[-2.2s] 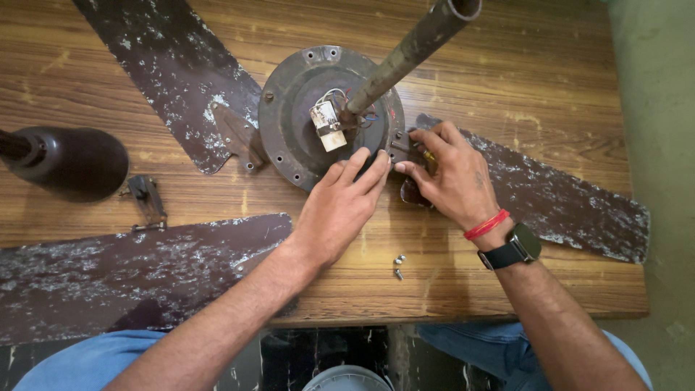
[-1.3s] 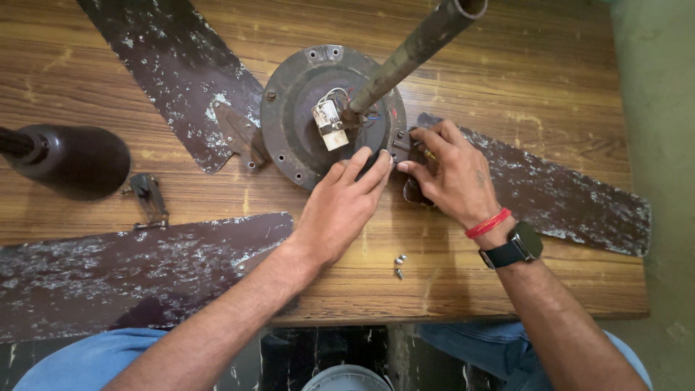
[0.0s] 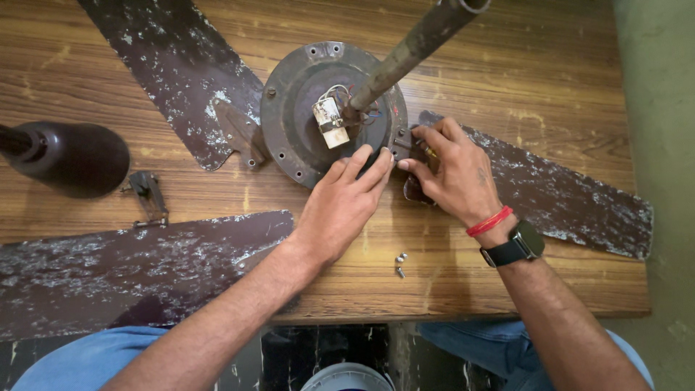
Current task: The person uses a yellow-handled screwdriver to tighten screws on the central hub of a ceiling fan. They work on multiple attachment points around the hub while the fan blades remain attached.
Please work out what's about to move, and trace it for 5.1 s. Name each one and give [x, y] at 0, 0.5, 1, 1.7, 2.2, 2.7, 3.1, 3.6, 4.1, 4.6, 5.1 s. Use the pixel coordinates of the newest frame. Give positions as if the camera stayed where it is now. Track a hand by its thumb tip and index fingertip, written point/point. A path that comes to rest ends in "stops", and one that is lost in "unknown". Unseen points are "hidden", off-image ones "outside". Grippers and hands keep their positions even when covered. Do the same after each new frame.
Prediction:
yellow-handled screwdriver: [431, 153] [439, 149] [442, 162] [436, 167] [433, 165] [427, 164] [442, 160] [460, 156] [444, 139] [435, 137] [431, 139]
right hand: [401, 165]/[417, 132] [420, 144]/[418, 122] [409, 157]/[407, 142] [407, 160]/[403, 147] [404, 160]/[403, 145] [401, 159]/[405, 147] [397, 158]/[410, 156] [466, 141]/[439, 119] [456, 128]/[454, 93] [437, 138]/[451, 106] [432, 142]/[444, 107]

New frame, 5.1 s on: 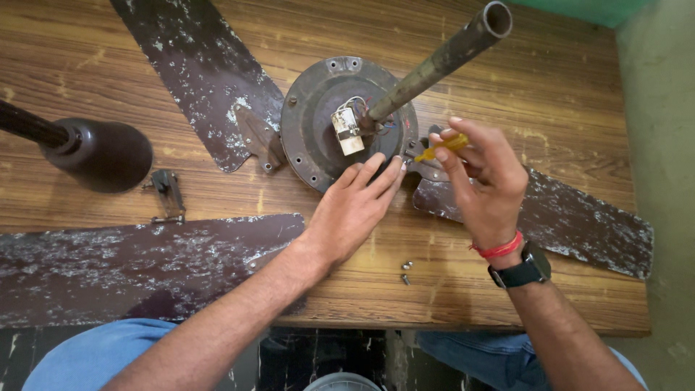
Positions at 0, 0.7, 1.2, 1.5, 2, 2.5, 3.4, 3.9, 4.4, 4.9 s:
right hand: [441, 151]/[453, 119] [437, 155]/[451, 136] [438, 154]/[451, 137] [439, 156]/[451, 135] [441, 157]/[453, 136] [441, 158]/[457, 142] [445, 153]/[461, 142] [446, 153]/[459, 150] stops

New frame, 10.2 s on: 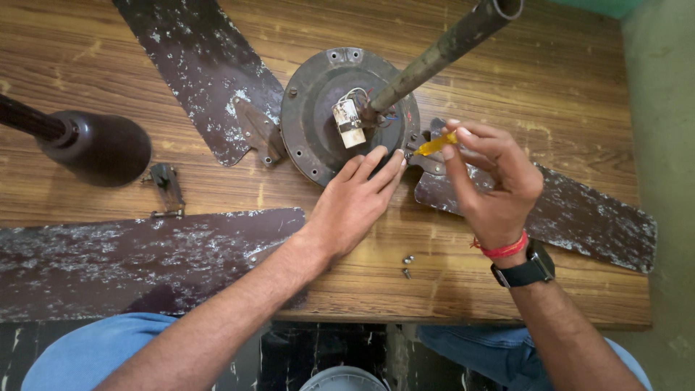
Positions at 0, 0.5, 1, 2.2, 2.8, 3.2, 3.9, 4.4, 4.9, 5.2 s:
yellow-handled screwdriver: [435, 144] [436, 144] [438, 140] [451, 143] stops
small metal screw: [408, 154] [409, 153] [413, 152] [428, 157] [425, 153] stops
left hand: [371, 201]/[398, 160] [372, 202]/[398, 160] [373, 198]/[395, 158] [356, 186]/[380, 163] [355, 188]/[385, 126] [358, 189]/[387, 127] [365, 193]/[388, 127] stops
right hand: [448, 148]/[459, 134] [450, 145]/[461, 133] [449, 148]/[460, 129] [458, 144]/[472, 131] stops

